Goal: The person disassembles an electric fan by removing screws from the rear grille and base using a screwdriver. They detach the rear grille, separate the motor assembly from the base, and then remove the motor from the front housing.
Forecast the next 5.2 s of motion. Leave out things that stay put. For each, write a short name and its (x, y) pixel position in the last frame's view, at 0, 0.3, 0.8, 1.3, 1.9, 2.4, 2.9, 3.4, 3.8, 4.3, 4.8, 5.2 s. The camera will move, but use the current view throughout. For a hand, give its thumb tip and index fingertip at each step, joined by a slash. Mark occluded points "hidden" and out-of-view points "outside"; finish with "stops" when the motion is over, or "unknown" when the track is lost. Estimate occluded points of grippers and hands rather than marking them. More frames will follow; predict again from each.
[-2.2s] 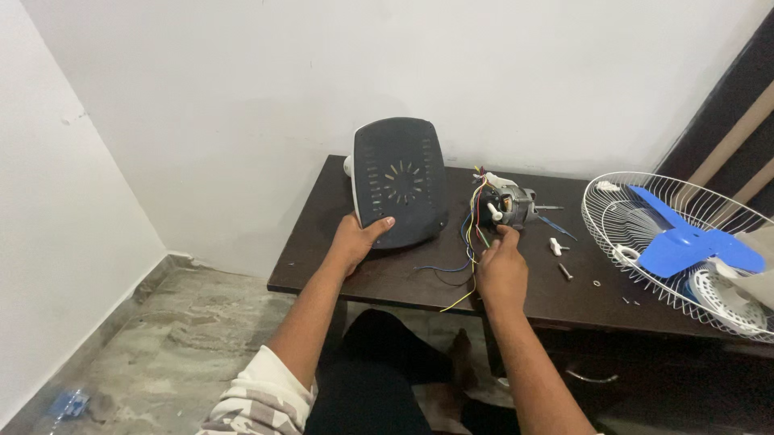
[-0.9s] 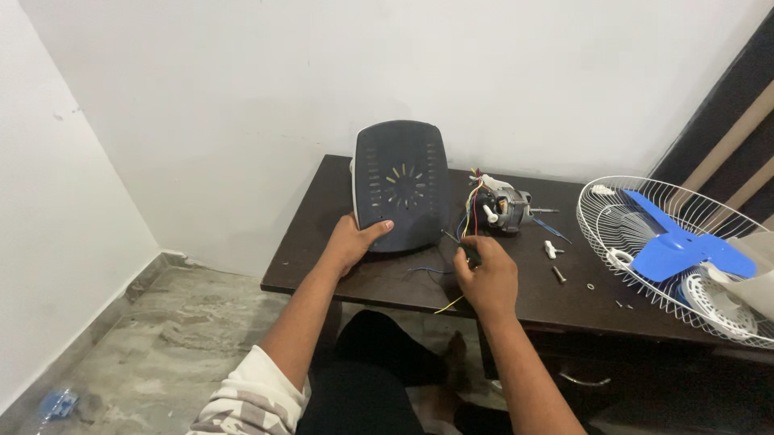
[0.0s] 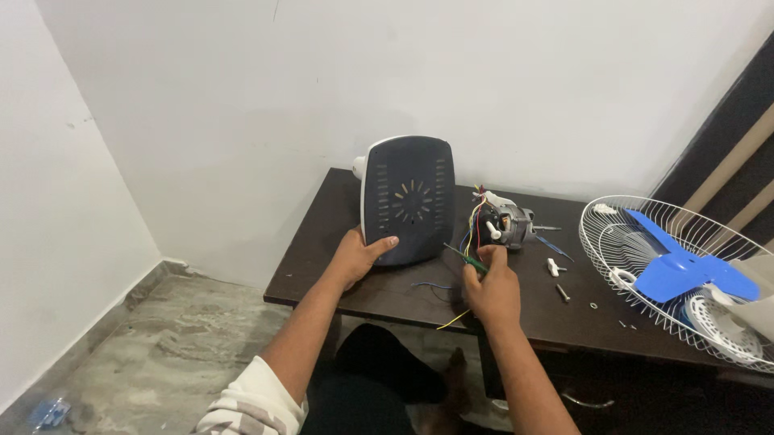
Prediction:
left hand: (396, 241)/(391, 229) (398, 245)/(392, 226) (400, 248)/(394, 230) (400, 260)/(390, 215) stops
right hand: (470, 263)/(480, 253) (469, 264)/(478, 254) (467, 260)/(472, 254) (466, 259)/(473, 259) (465, 265)/(473, 258) (466, 263)/(478, 262) (465, 263)/(474, 267) (470, 260)/(476, 253) stops

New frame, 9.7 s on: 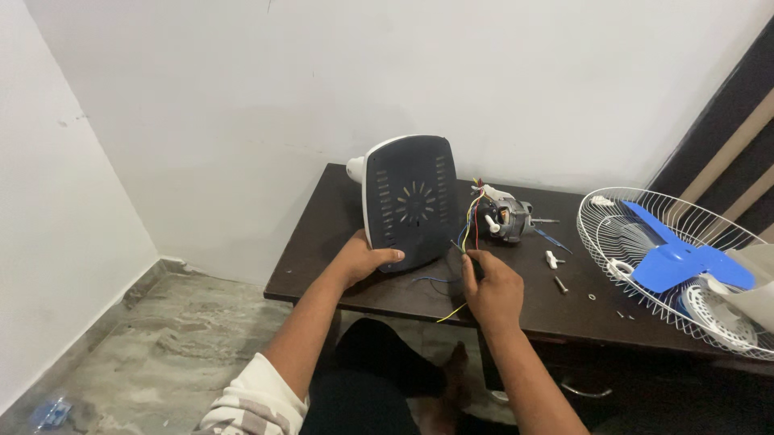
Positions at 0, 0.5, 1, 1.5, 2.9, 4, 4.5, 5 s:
fan base with black vented bottom plate: (410, 202) (409, 200) (414, 200) (417, 204) (406, 200) (403, 206) (393, 205) (384, 207)
green-handled screwdriver: (470, 259) (470, 253) (469, 253) (470, 255) (499, 269) (512, 287) stops
left hand: (402, 255)/(398, 234) (402, 254)/(396, 231) (402, 256)/(400, 233) (402, 258)/(400, 234) (397, 253)/(395, 236) (397, 251)/(388, 231) (379, 245)/(360, 211) (348, 221)/(347, 205)
right hand: (466, 255)/(472, 251) (466, 254)/(473, 251) (467, 253)/(471, 254) (475, 244)/(478, 249) (495, 273)/(502, 264) (629, 327)/(638, 322) (620, 321)/(625, 322) (611, 318)/(622, 326)

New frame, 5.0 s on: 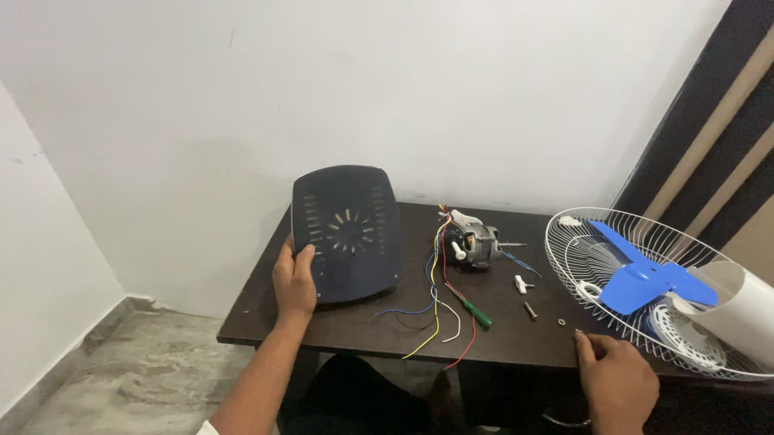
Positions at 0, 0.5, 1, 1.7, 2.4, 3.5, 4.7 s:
fan base with black vented bottom plate: (346, 233) (350, 233) (357, 237) (356, 238) (334, 292) (339, 296) (342, 298)
left hand: (307, 249)/(308, 232) (307, 253)/(313, 234) (315, 257)/(310, 237) (347, 194)/(311, 194) (383, 248)/(385, 229) (395, 264)/(404, 255) (396, 267)/(403, 258)
right hand: (579, 339)/(591, 346) (588, 343)/(595, 338) (583, 337)/(586, 334) (583, 343)/(589, 343) (608, 328)/(609, 336) (412, 265)/(412, 259) (403, 262)/(415, 255)

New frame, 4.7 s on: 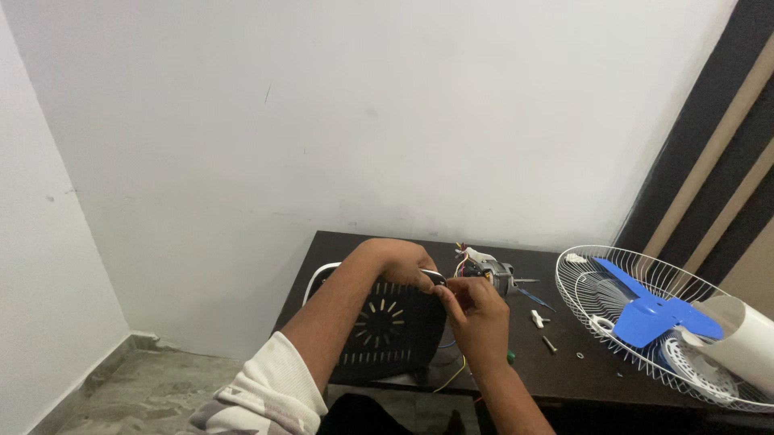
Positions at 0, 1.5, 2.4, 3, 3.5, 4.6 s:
green-handled screwdriver: (509, 356) (509, 356) (505, 312) (470, 305) stops
right hand: (440, 289)/(449, 282) (443, 286)/(450, 288) (508, 325)/(515, 311) (468, 318)/(473, 298) (470, 315)/(474, 299) (466, 308)/(479, 296)

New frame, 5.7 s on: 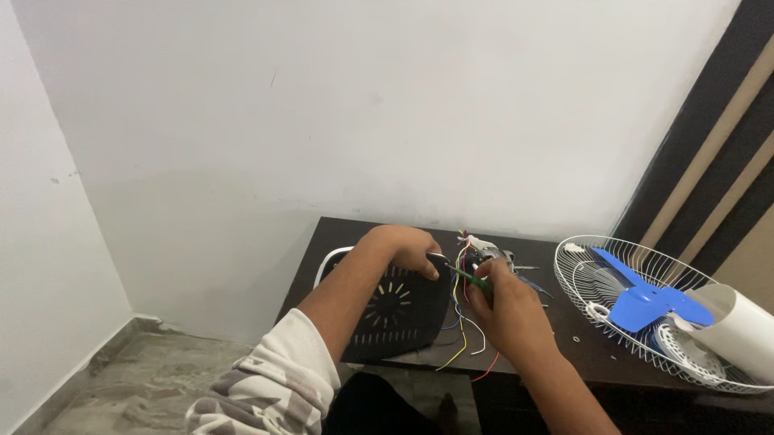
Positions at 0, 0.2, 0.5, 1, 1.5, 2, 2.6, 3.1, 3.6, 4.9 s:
green-handled screwdriver: (474, 279) (471, 274) (472, 275) (468, 275) (471, 274) (464, 274) (467, 278) (457, 273) (453, 271) (454, 265)
right hand: (468, 287)/(480, 275) (466, 283)/(478, 275) (466, 274)/(479, 278) (462, 279)/(478, 281) (467, 285)/(475, 274) (460, 286)/(467, 280) (459, 285)/(467, 276) (458, 282)/(469, 285) (461, 290)/(464, 275) (466, 290)/(467, 272)

